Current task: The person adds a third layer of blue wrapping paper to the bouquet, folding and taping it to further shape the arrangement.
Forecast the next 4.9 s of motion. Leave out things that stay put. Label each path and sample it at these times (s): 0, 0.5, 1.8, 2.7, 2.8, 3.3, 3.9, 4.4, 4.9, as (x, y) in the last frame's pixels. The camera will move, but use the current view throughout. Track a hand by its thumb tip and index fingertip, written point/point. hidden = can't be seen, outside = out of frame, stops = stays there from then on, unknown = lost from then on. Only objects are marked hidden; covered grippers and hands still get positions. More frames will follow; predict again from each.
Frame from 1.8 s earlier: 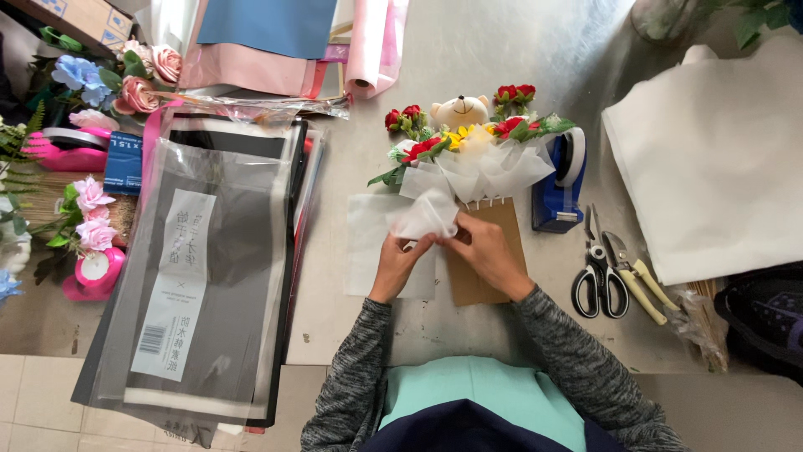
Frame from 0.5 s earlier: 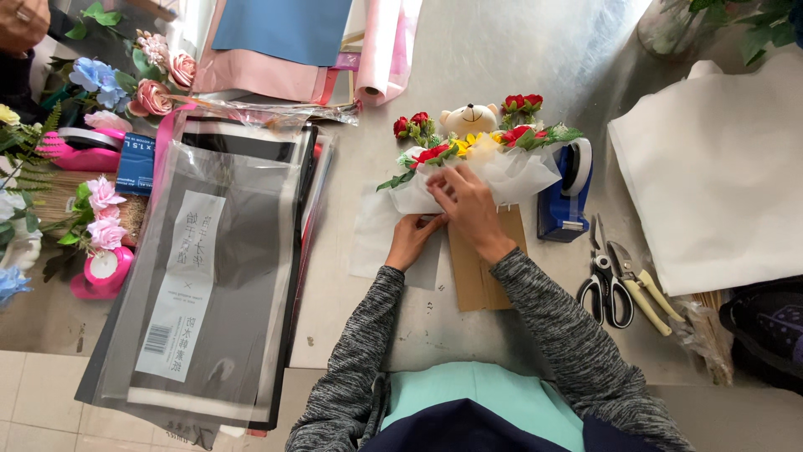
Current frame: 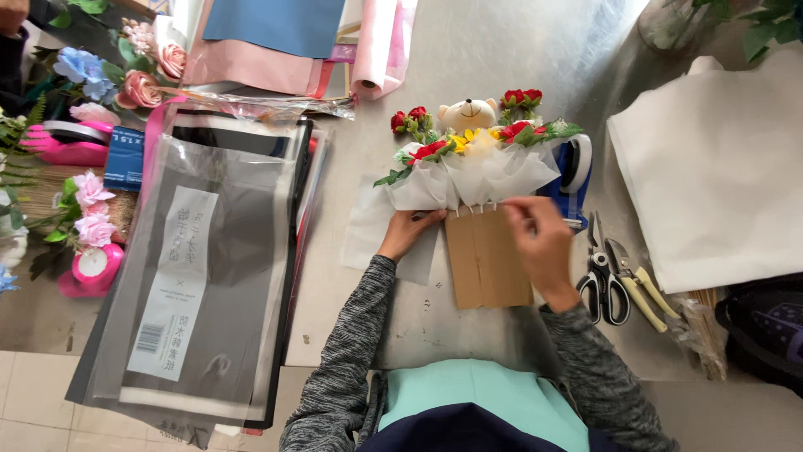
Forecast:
left hand: (447, 212)/(433, 198) (450, 216)/(432, 193) (449, 215)/(434, 205) (447, 213)/(412, 204) (447, 213)/(412, 204) (444, 217)/(412, 206) (429, 209)/(402, 196) (471, 246)/(451, 215) (465, 248)/(448, 214)
right hand: (509, 207)/(507, 205) (586, 218)/(586, 212) (546, 247)/(543, 238) (449, 210)/(442, 196) (450, 210)/(442, 194) (450, 208)/(443, 185) (454, 204)/(447, 183) stops

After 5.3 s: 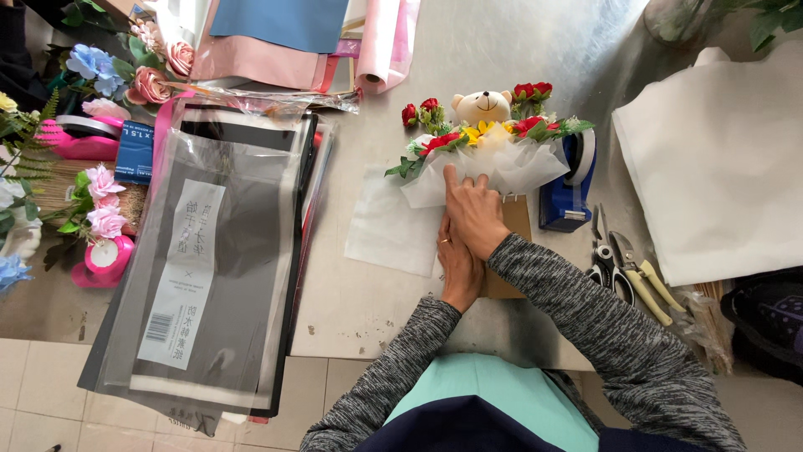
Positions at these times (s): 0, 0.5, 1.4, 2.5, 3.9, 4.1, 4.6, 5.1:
pleated white tissue piece: (429, 187) (434, 187) (438, 185) (446, 183) (435, 186) stops
white tissue sheet: (393, 223) (393, 223) (393, 223) (393, 223) (412, 228) (408, 230) (408, 231) (401, 228)
left hand: (470, 238)/(454, 210) (462, 243)/(451, 210) (447, 196)/(433, 192) (427, 178)/(411, 171) (383, 270)/(384, 273) (356, 279)/(359, 275) (376, 274)/(382, 278) (377, 260)/(383, 270)
right hand: (456, 196)/(454, 177) (458, 203)/(473, 185) (467, 225)/(465, 206) (473, 229)/(470, 206) (396, 287)/(393, 268) (400, 269)/(401, 267) (394, 284)/(393, 268) (398, 281)/(408, 272)

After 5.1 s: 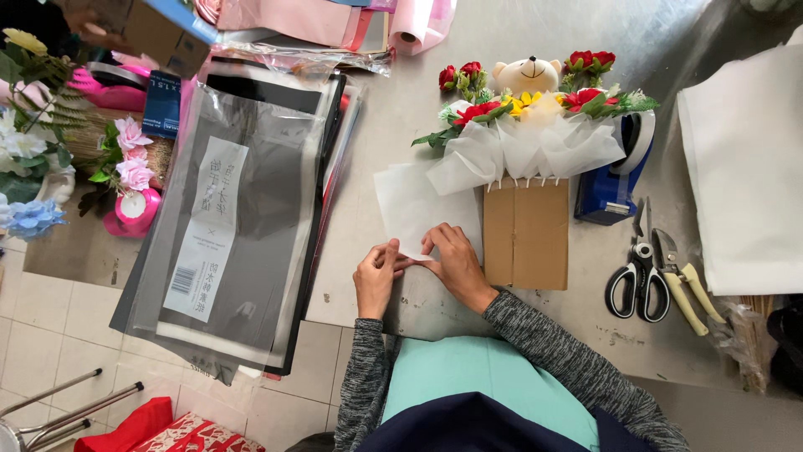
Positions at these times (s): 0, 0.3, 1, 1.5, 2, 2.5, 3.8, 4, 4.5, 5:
white tissue sheet: (424, 210) (428, 201) (564, 163) (494, 230) (460, 238) (464, 233) (465, 231) (470, 226) (463, 234) (464, 234)
white tissue sheet: hidden (424, 249) (422, 233) (441, 212) stops
left hand: (396, 239)/(401, 248) (396, 240)/(401, 249) (393, 251)/(377, 251) (425, 243)/(463, 234) (406, 254)/(472, 243) (441, 244)/(469, 237) (432, 246)/(453, 227) (432, 241)/(462, 229) (439, 248)/(470, 244) (478, 263)/(501, 258)
right hand: (416, 262)/(427, 254) (434, 224)/(451, 235) (641, 167)/(674, 149) (446, 283)/(450, 255) (484, 279)/(471, 251) (491, 287)/(527, 219) (525, 238)/(519, 230) (534, 251)/(532, 228) (468, 263)/(467, 248) (476, 254)/(507, 247)

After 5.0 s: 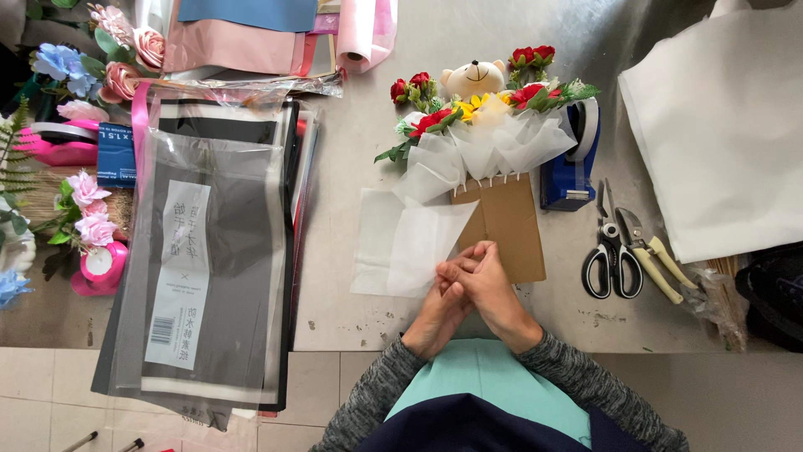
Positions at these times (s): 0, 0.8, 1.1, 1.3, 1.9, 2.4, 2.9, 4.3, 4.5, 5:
white tissue sheet: (427, 242) (386, 263) (389, 265) (388, 265) (411, 267) (411, 268) (411, 267) (413, 272) (416, 259) (425, 256)
left hand: (444, 268)/(468, 260) (370, 223)/(382, 239) (374, 224)/(389, 251) (374, 224)/(386, 251) (368, 226)/(375, 238) (365, 225)/(373, 245) (367, 224)/(372, 244) (351, 231)/(357, 245) (324, 240)/(334, 243) (510, 283)/(509, 230)
right hand: (442, 260)/(472, 248) (446, 290)/(455, 282) (438, 287)/(440, 277) (438, 283)/(439, 278) (442, 283)/(449, 278) (446, 282)/(449, 281) (445, 281)/(453, 278) (449, 279)/(448, 271) (469, 263)/(468, 258) (492, 275)/(491, 272)

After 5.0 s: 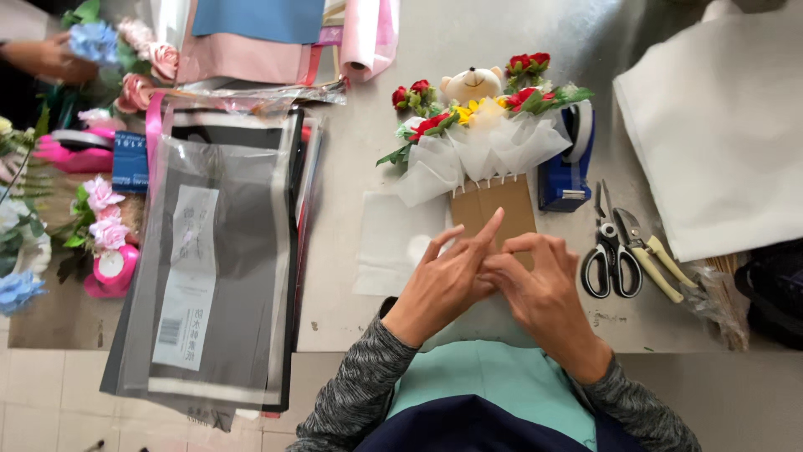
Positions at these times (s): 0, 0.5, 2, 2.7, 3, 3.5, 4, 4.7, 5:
white tissue sheet: (423, 252) hidden hidden (432, 296) (426, 296) (457, 290) (480, 286) (476, 280) (501, 297)
left hand: (505, 279)/(503, 225) (491, 275)/(492, 295) (502, 307)/(492, 311) (451, 270)/(454, 272) (445, 268)/(448, 272) (468, 249)/(471, 253) (488, 241)/(495, 247) (501, 257)/(505, 251) (510, 266)/(503, 254)
right hand: (488, 271)/(487, 269) (502, 274)/(502, 272) (513, 316)/(524, 326) (577, 186)/(579, 186) (585, 185)/(588, 191) (572, 218)/(581, 220) (529, 273)/(550, 190) (505, 253)/(506, 210) (508, 254)/(504, 245)

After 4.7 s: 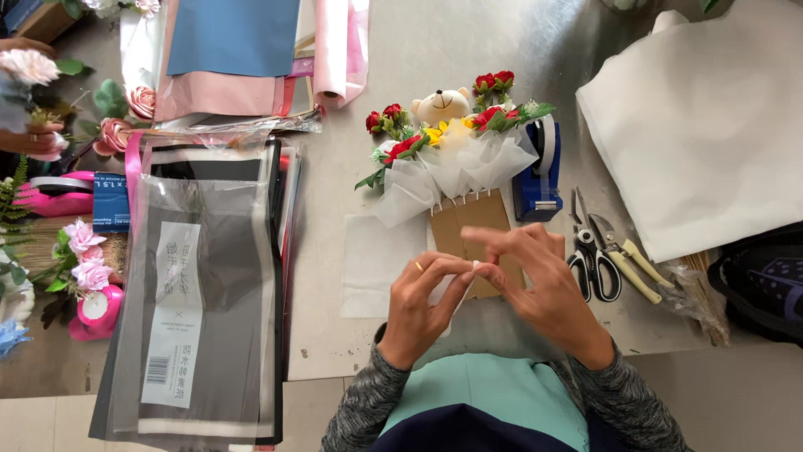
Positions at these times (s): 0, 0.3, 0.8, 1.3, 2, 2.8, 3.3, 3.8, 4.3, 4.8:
white tissue sheet: (449, 299) (475, 314) (463, 325) (426, 350) (464, 349) (466, 281) (463, 311) (475, 260) (475, 321) (426, 347)
left hand: (472, 274)/(476, 268) (482, 283)/(474, 271) (476, 278)/(476, 272) (470, 311)/(469, 316) (476, 304)/(473, 301) (470, 303)/(462, 257) (488, 283)/(488, 278) (507, 301)/(487, 259) (491, 289)/(486, 286) (481, 337)/(486, 339)
right hand: (475, 271)/(473, 230) (479, 271)/(474, 262) (480, 282)/(477, 274) (471, 315)/(476, 310) (477, 299)/(477, 295) (488, 284)/(496, 285) (500, 284)/(495, 269) (497, 276)/(499, 271) (499, 281)/(498, 279) (487, 329)/(485, 327)

